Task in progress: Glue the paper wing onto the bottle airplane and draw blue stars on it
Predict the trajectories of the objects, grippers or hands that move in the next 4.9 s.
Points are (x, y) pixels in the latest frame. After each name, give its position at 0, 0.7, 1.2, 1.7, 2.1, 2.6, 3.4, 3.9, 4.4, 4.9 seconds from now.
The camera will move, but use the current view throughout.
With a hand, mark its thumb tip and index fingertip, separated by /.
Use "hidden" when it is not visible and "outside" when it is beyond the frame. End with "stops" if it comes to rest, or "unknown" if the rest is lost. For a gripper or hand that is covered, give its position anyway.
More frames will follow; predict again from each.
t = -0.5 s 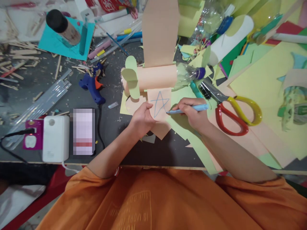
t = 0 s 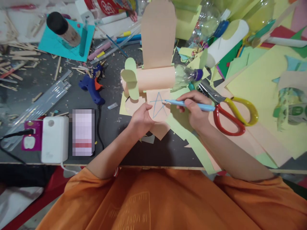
light blue marker pen: (190, 105) (173, 110) (182, 112) (186, 112) (188, 112) (184, 96) stops
left hand: (151, 106)/(159, 94) (153, 108)/(159, 94) (154, 108)/(159, 91) (153, 108)/(159, 92) (153, 108)/(159, 94) (154, 108)/(160, 93) (154, 108)/(159, 98) (154, 107)/(159, 101) stops
right hand: (180, 100)/(176, 105) (164, 110)/(161, 111) (173, 109)/(171, 117) (178, 111)/(179, 119) (180, 110)/(181, 118) (177, 93)/(174, 94) (178, 94)/(173, 94) (174, 93)/(172, 94) stops

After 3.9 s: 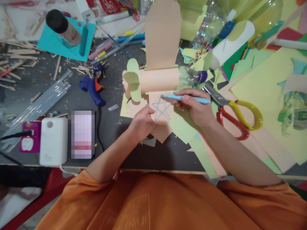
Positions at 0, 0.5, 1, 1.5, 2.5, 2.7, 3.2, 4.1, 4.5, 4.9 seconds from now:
light blue marker pen: (187, 98) (186, 99) (186, 99) (185, 100) (183, 106) (189, 100) (185, 104) (185, 104) (189, 102) (185, 106)
right hand: (178, 96)/(175, 97) (177, 97)/(175, 97) (176, 97)/(175, 97) (175, 99)/(174, 99) (174, 104)/(172, 105) (180, 98)/(178, 99) (175, 102)/(174, 102) (175, 102)/(173, 103) (180, 99)/(177, 100) (175, 102)/(174, 105)

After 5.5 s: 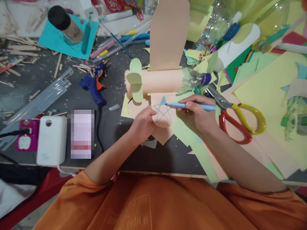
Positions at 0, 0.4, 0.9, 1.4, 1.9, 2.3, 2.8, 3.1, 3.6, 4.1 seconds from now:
light blue marker pen: (190, 106) (194, 103) (179, 108) stops
right hand: (182, 103)/(178, 105) (186, 99)/(184, 101) (172, 109)/(168, 107) (170, 110)/(166, 108) (171, 110)/(166, 107) (171, 109)/(166, 108) (173, 110)/(167, 108) stops

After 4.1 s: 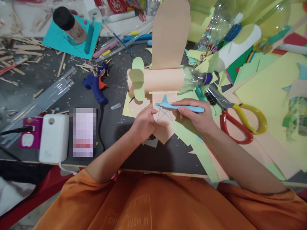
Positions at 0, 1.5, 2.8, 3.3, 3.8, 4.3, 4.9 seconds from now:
light blue marker pen: (181, 107) (183, 107) (192, 102) (202, 103) (194, 115) (195, 111) (194, 111)
left hand: (160, 111)/(165, 106) (160, 110)/(167, 105) (159, 109)/(163, 105) (165, 110)/(169, 107) (166, 113)/(171, 107) stops
right hand: (174, 108)/(170, 109) (177, 108)/(174, 109) (189, 99)/(181, 99) (188, 98)/(183, 101) (174, 111)/(178, 111) (176, 108)/(177, 109) (177, 107)/(178, 108)

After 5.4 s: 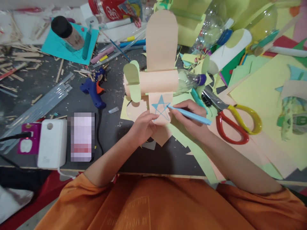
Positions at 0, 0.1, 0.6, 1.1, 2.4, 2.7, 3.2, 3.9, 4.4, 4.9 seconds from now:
light blue marker pen: (189, 114) (187, 117) (187, 116) (188, 114) (188, 114) (191, 112) (196, 113) (182, 109) (174, 111) (173, 112)
left hand: (163, 116)/(165, 111) (163, 115)/(165, 111) (162, 115)/(165, 111) (163, 115)/(165, 111) (163, 115)/(164, 112) (162, 115)/(165, 111) (163, 115)/(166, 110) (162, 115)/(166, 110) (163, 116)/(165, 106) (163, 116)/(166, 103)
right hand: (171, 112)/(171, 113) (170, 112)/(170, 113) (171, 112)/(171, 112) (170, 111)/(170, 111) (170, 109)/(172, 110) (172, 108)/(174, 110) (178, 106)/(179, 107) (172, 113)/(171, 107) (167, 115)/(161, 110) (165, 115)/(159, 110)

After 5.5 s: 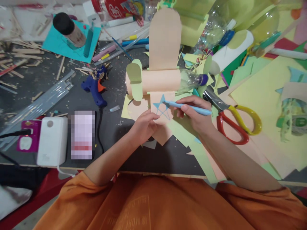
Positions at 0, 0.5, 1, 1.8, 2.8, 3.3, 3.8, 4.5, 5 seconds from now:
light blue marker pen: (187, 107) (182, 109) (181, 113) (182, 113) (183, 114) (185, 111) (188, 110) stops
right hand: (180, 105)/(175, 105) (174, 109)/(171, 108) (173, 112)/(169, 113) (171, 112)/(170, 112) (172, 113)/(170, 115) (175, 108)/(173, 109) stops

